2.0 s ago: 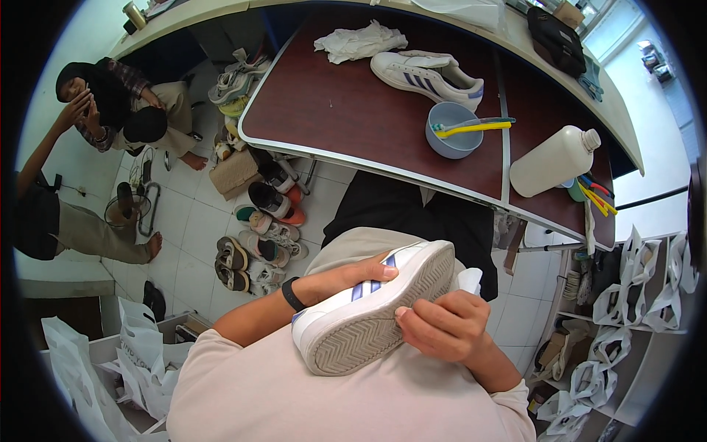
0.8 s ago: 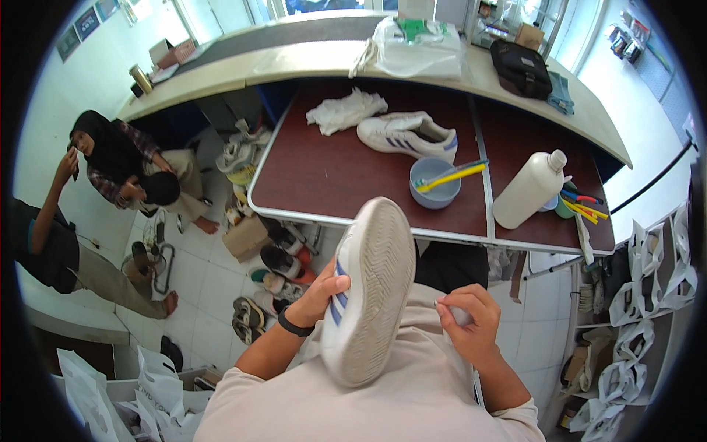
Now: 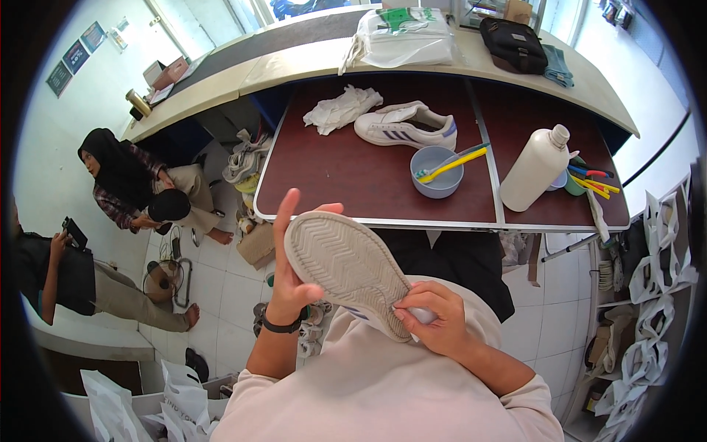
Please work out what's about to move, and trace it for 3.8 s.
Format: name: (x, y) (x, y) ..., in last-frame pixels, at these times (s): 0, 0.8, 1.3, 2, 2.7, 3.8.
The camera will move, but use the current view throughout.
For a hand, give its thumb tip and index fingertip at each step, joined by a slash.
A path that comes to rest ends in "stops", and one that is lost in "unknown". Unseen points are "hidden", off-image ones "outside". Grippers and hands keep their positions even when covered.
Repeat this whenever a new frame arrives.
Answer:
white sneaker with blue stripes: (351, 274) (363, 262) (388, 250) (382, 234) stops
small white wipe: (421, 315) (438, 311) (451, 291) (426, 287) (433, 287) (415, 302)
left hand: (324, 296)/(296, 192) (325, 229)/(324, 188) (370, 192)/(367, 177) (421, 281)/(424, 261) (417, 280)/(415, 269) (404, 281)/(399, 242)
right hand: (397, 312)/(401, 304) (430, 285)/(427, 280) (456, 255)/(450, 246) (428, 280)/(429, 269) (431, 283)/(435, 264) (455, 267)/(448, 265)

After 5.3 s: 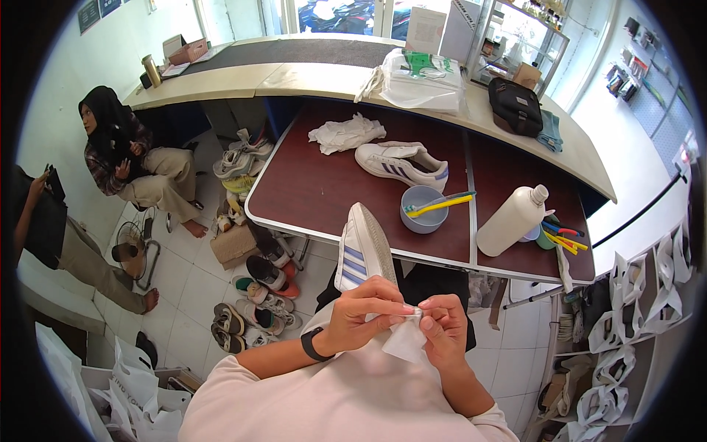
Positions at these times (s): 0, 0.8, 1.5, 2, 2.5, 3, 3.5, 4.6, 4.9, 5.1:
small white wipe: (405, 339) (400, 341) (398, 326) (406, 334) (403, 321) (409, 304) (411, 296) (412, 327) (412, 326) (423, 318)
small metal picking tool: hidden hidden hidden hidden hidden hidden hidden (420, 335) (427, 331) (427, 316)
left hand: (402, 325)/(409, 314) (401, 317)/(412, 316) (397, 311)/(398, 287) (408, 335)/(412, 320) (401, 331)/(407, 322) (393, 325)/(399, 308) (388, 317)/(390, 304) (400, 325)/(405, 315) (385, 324)/(398, 318) (363, 273)/(349, 242)
right hand: (420, 320)/(425, 302) (425, 326)/(423, 318) (415, 325)/(427, 316) (421, 329)/(422, 321) (414, 326)/(404, 301) (407, 318)/(403, 311) (413, 316)/(419, 295) (402, 328)/(412, 317) (411, 322)/(417, 313) (411, 311)/(415, 302)

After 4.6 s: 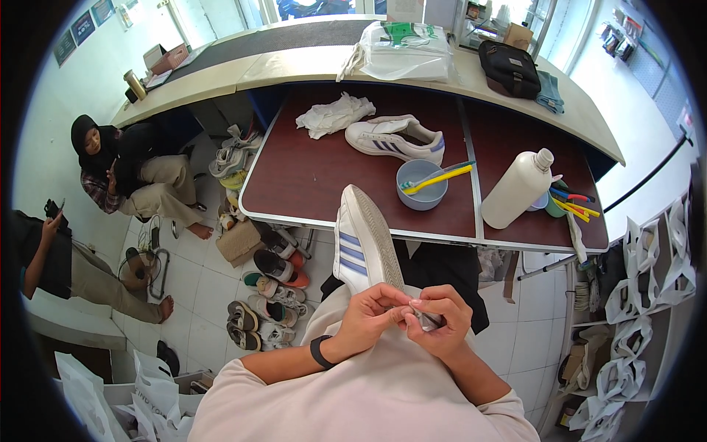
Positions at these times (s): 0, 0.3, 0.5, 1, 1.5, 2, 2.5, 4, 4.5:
white sneaker with blue stripes: (366, 245) (366, 245) (371, 252) (373, 264) (381, 325) (385, 337) (388, 337) hidden (390, 336)
small white wipe: (418, 313) (418, 310) (430, 300) hidden hidden hidden (462, 304) (466, 315) hidden
small metal picking tool: (426, 320) (434, 315) (435, 298) (403, 303) hidden hidden hidden hidden hidden
left hand: (404, 311)/(409, 300) (389, 311)/(402, 304) (362, 259)/(345, 227) (376, 251)/(355, 226) (400, 306)/(410, 270) (419, 294)/(439, 287) (421, 293)/(440, 291) unknown
right hand: (407, 314)/(416, 302) (417, 307)/(422, 297) (417, 294)/(420, 285) (387, 301)/(386, 291) (423, 318)/(423, 312) (426, 320)/(419, 314) (418, 337)/(411, 330) (418, 345)/(413, 337) (429, 331)/(424, 326)

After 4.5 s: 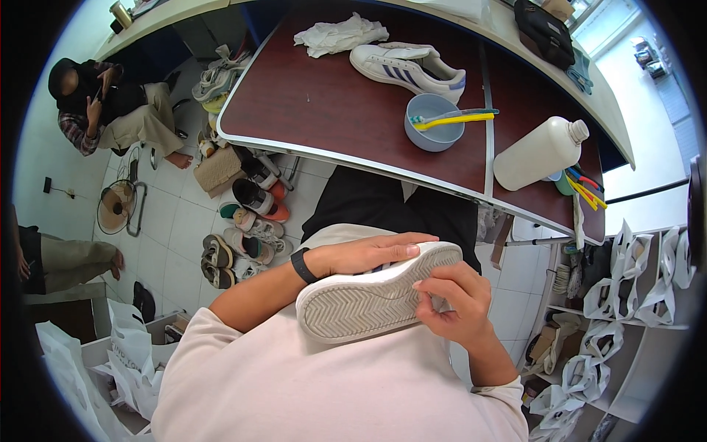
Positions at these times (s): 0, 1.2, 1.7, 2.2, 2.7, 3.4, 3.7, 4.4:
left hand: (420, 252)/(435, 245) (417, 277)/(433, 248) (415, 273)/(432, 245) (414, 270)/(431, 244) stops
right hand: (422, 293)/(420, 288) (410, 305)/(411, 301) (411, 305)/(409, 299) (419, 298)/(419, 294) (412, 299)/(415, 294) (412, 299)/(412, 295) (419, 291)/(419, 288) (413, 296)/(413, 292)

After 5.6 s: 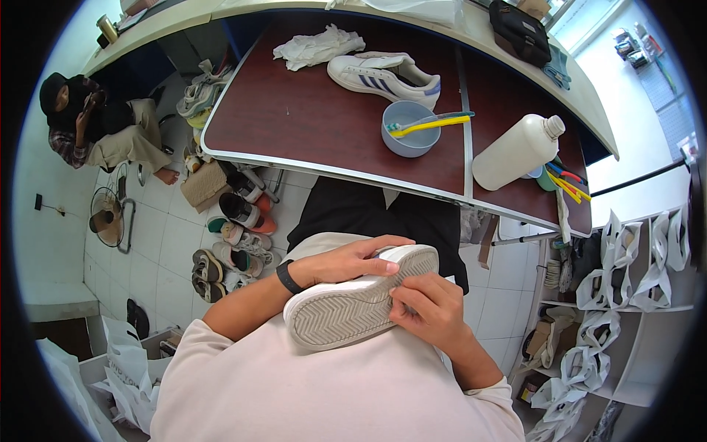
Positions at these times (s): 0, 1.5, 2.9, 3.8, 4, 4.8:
right hand: (397, 299)/(398, 295) (384, 308)/(383, 304) (383, 305)/(382, 301) (384, 303)/(384, 299) (385, 307)/(385, 304) (390, 304)/(389, 300)

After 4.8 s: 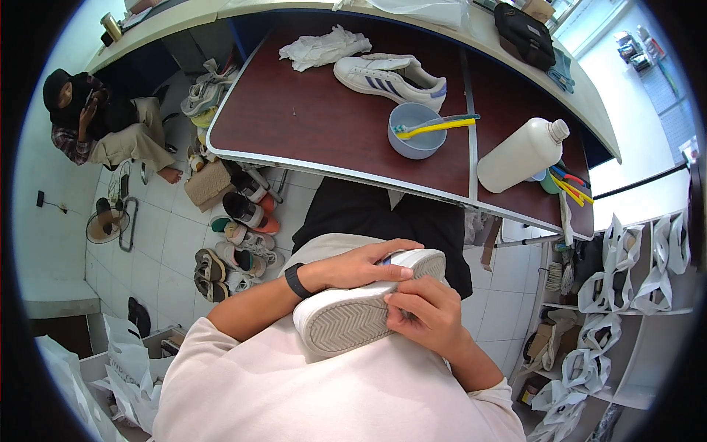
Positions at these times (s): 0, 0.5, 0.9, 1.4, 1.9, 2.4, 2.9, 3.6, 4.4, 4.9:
small metal picking tool: hidden (403, 311) (410, 310) (418, 312) (413, 306) (416, 311) (420, 312) (416, 307) stops

